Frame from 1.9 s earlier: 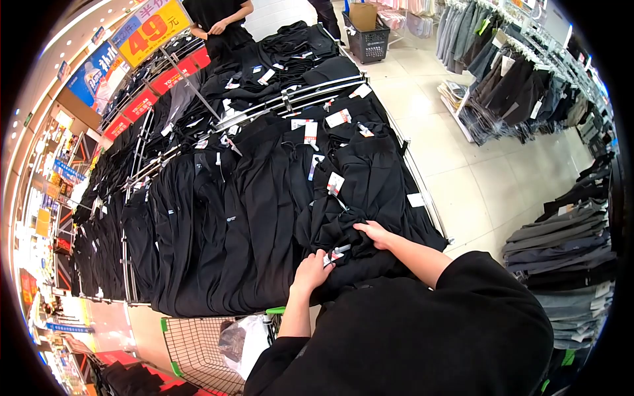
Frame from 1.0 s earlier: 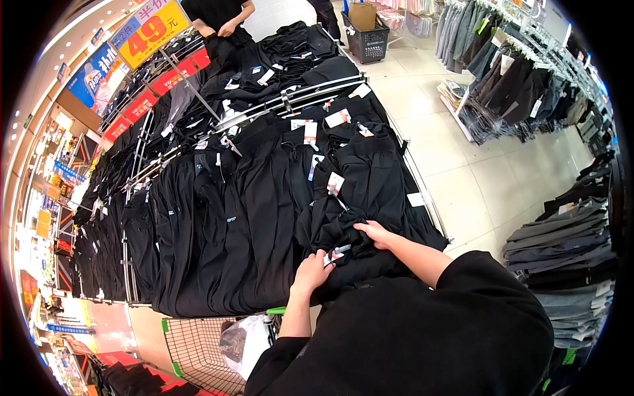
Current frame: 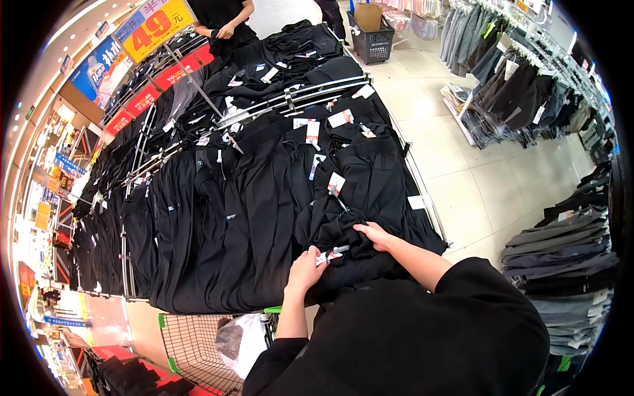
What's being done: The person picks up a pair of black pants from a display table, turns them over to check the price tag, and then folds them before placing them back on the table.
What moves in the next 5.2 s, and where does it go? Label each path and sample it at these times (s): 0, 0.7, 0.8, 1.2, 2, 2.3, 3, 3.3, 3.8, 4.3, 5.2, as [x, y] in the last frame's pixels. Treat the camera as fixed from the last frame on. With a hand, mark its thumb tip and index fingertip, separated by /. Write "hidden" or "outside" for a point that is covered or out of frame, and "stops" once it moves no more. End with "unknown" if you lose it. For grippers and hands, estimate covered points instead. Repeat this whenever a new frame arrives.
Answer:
left hand: [328, 262]/[317, 255] [326, 249]/[318, 246] [325, 250]/[318, 248] [326, 251]/[318, 247] [316, 244]/[299, 227] [326, 252]/[315, 230] [334, 249]/[330, 230] [330, 247]/[326, 231] [331, 254]/[322, 240] [328, 249]/[321, 234] [327, 255]/[323, 241]

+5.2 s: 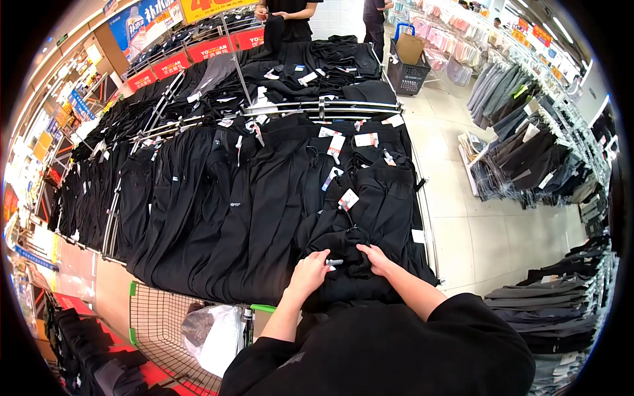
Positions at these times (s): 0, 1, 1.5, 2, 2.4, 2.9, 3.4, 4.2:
left hand: [328, 266]/[327, 252] [327, 270]/[331, 250] [328, 270]/[333, 250] [325, 271]/[328, 250] [330, 271]/[328, 252] [329, 273]/[328, 254] [333, 274]/[327, 261] [332, 273]/[328, 266]

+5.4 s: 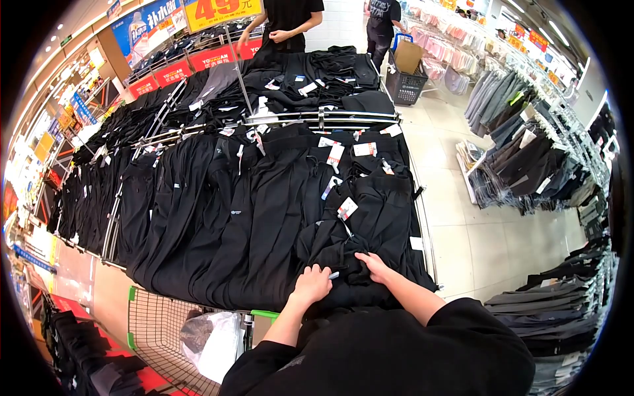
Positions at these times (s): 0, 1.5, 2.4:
black pants with white price tag: [346, 265] [350, 253] [348, 255]
left hand: [330, 283]/[326, 274] [319, 256]/[325, 244] [336, 277]/[324, 259]
right hand: [356, 255]/[353, 254] [387, 234]/[369, 238] [380, 237]/[368, 244]

